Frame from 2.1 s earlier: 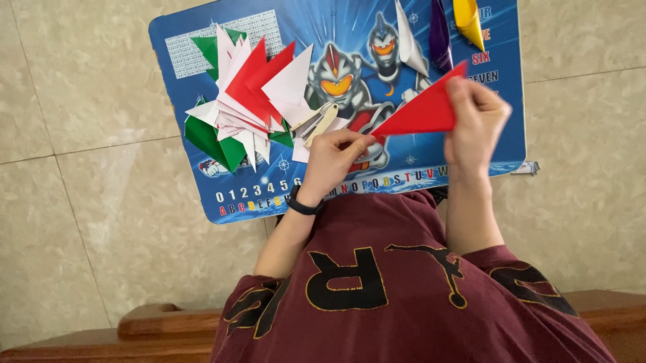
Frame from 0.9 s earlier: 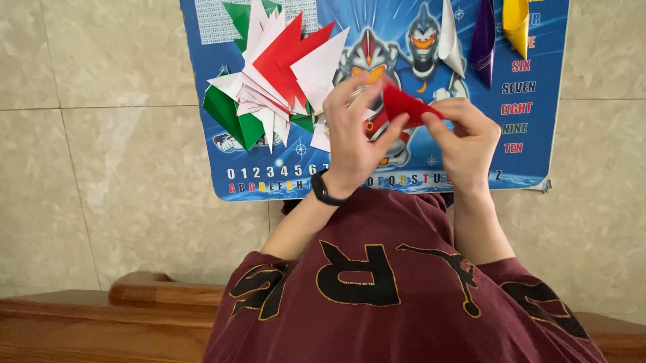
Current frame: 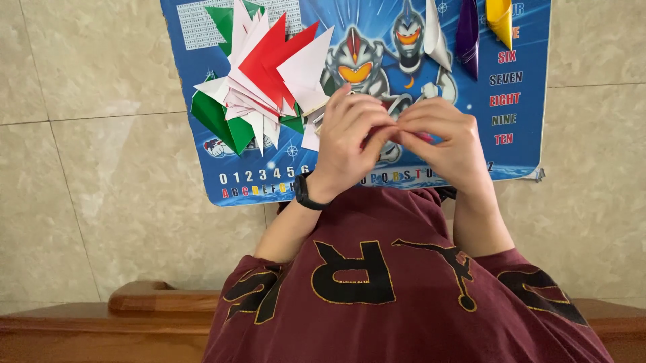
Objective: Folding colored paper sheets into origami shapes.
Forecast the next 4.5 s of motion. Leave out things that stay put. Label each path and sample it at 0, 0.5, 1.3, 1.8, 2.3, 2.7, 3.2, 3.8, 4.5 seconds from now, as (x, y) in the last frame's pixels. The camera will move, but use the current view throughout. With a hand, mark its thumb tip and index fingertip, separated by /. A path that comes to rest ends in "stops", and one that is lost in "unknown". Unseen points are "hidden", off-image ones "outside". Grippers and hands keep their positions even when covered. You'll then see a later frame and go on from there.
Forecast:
red origami paper: (406, 131) (370, 118) (370, 115) (402, 102) (392, 131) (392, 141) (392, 145) (390, 150) (382, 152)
left hand: (402, 125)/(394, 124) (348, 97)/(350, 100) (341, 101)/(332, 89) (399, 116)/(400, 97) (397, 125)/(399, 121) (394, 129)/(397, 126) (396, 131)/(398, 129) (397, 132)/(396, 129) (389, 131)/(390, 123)
right hand: (398, 128)/(396, 131) (424, 120)/(424, 125) (417, 92)/(418, 106) (403, 104)/(404, 90) (399, 111)/(403, 104) (402, 118)/(405, 120) (403, 119)/(405, 123) (405, 118)/(403, 123) (446, 89)/(446, 91)

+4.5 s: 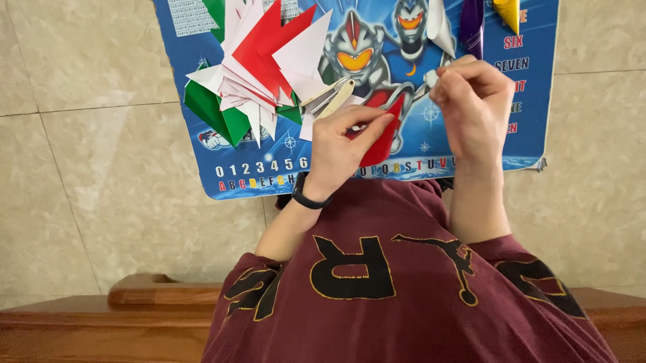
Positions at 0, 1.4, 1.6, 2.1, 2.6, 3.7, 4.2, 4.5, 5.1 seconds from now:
red origami paper: (378, 145) (372, 97) (380, 83) (380, 82) (365, 103) (340, 92) (375, 96) (383, 95) (379, 108)
left hand: (386, 123)/(387, 114) (364, 82)/(359, 63) (378, 94)/(375, 93) (376, 92)/(375, 92) (380, 96)/(375, 93) (319, 63)/(317, 54) (377, 103)/(375, 107) (354, 94)/(368, 83) (362, 83)/(376, 81)
right hand: (446, 77)/(446, 79) (395, 102)/(394, 103) (401, 89)/(405, 94) (399, 90)/(406, 92) (388, 112)/(393, 113) (402, 109)/(399, 103) (397, 92)/(400, 86) (410, 86)/(411, 82) (390, 101)/(388, 97)

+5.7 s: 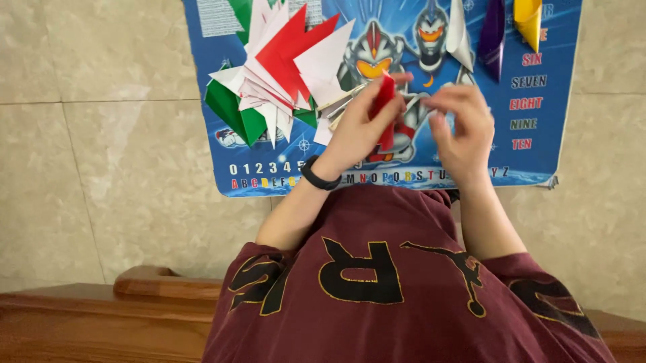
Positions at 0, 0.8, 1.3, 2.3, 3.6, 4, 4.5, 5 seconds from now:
red origami paper: (385, 104) (412, 113) (421, 130) (427, 106) (429, 116) (419, 121) (421, 126) (422, 134)
left hand: (403, 104)/(407, 76) (427, 119)/(421, 99) (417, 142)/(430, 133) (418, 116)/(424, 89) (415, 129)/(423, 128) (416, 130)/(424, 115) (416, 130)/(427, 116) (417, 137)/(424, 132)
right hand: (432, 112)/(423, 101) (432, 97)/(436, 100) (429, 130)/(429, 116) (451, 106)/(440, 92) (482, 90)/(476, 93) (440, 101)/(439, 101) (452, 92)/(449, 94) (448, 91)/(444, 93)

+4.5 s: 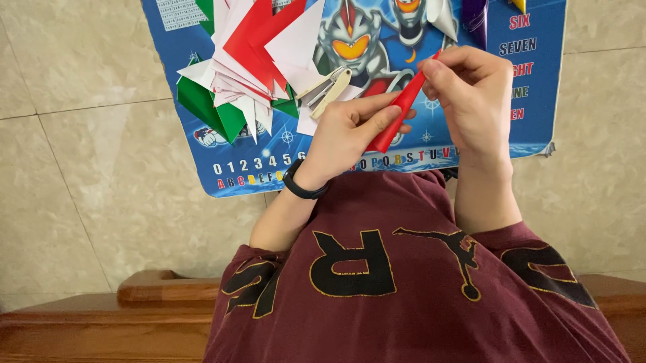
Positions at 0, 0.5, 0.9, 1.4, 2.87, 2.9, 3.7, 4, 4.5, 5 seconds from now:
red origami paper: (401, 107) (402, 116) (402, 114) (400, 109) (371, 92) (372, 94) (334, 95) (338, 100) (361, 100) (370, 106)
left hand: (395, 112)/(406, 96) (397, 119)/(405, 113) (396, 119)/(405, 113) (392, 112)/(399, 108) (355, 37)/(351, 41) (354, 36)/(350, 40) (302, 54)/(311, 61) (317, 63)/(327, 62) (368, 111)/(361, 72) (375, 121)/(375, 86)
right hand: (430, 67)/(427, 70) (426, 66)/(422, 69) (422, 67)/(422, 65) (407, 87)/(405, 84) (377, 86)/(375, 88) (378, 88)/(377, 92) (366, 113)/(367, 121) (362, 109)/(360, 82) (376, 100)/(371, 90) (374, 106)/(371, 92)

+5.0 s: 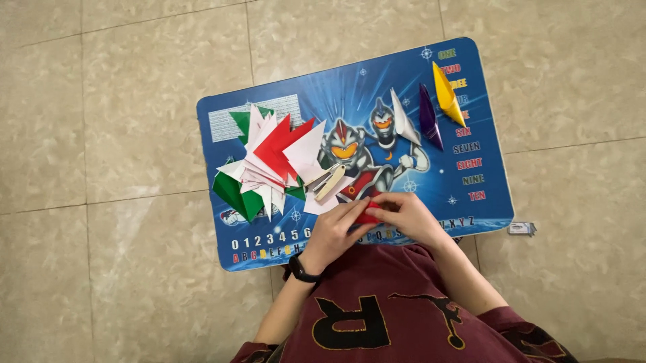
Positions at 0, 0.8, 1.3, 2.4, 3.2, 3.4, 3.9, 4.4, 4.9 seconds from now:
red origami paper: (368, 213) (374, 208) (365, 204) (361, 201) (372, 186) (375, 189) (372, 185) (372, 196) (376, 200)
left hand: (373, 223)/(370, 198) (378, 227)/(371, 198) (354, 202)/(358, 188) (355, 199)/(352, 191) (348, 193)/(347, 184) (347, 194)/(346, 185) (361, 205)/(369, 197) (360, 206)/(366, 200) (361, 210)/(373, 200)
right hand: (371, 213)/(369, 204) (378, 206)/(375, 199) (372, 203)/(370, 191) (376, 195)/(371, 189) (361, 203)/(357, 192) (361, 210)/(351, 196) (371, 192)/(369, 191) (374, 193)/(366, 193) (382, 189)/(367, 193)

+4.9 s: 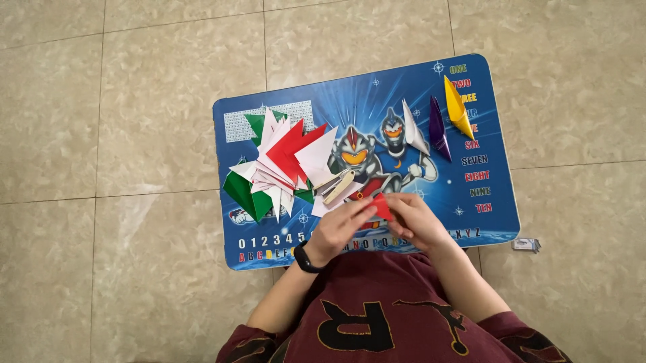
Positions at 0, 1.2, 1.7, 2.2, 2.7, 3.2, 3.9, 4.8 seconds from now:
red origami paper: (381, 207) (375, 203) (364, 206) (374, 209) (375, 197) (359, 183) (354, 179) (359, 186)
left hand: (367, 215)/(379, 205) (369, 210)/(360, 189) (364, 195)/(359, 189) (373, 204)/(374, 195) (366, 198)/(364, 191) (384, 198)/(376, 192) (382, 194)/(376, 190) (380, 201)/(378, 195)
right hand: (387, 198)/(371, 201) (374, 205)/(377, 203) (379, 198)/(371, 204) (380, 202)/(379, 192) (390, 194)/(387, 190) (382, 197)/(385, 197) (381, 198)/(381, 196) (387, 203)/(390, 199)

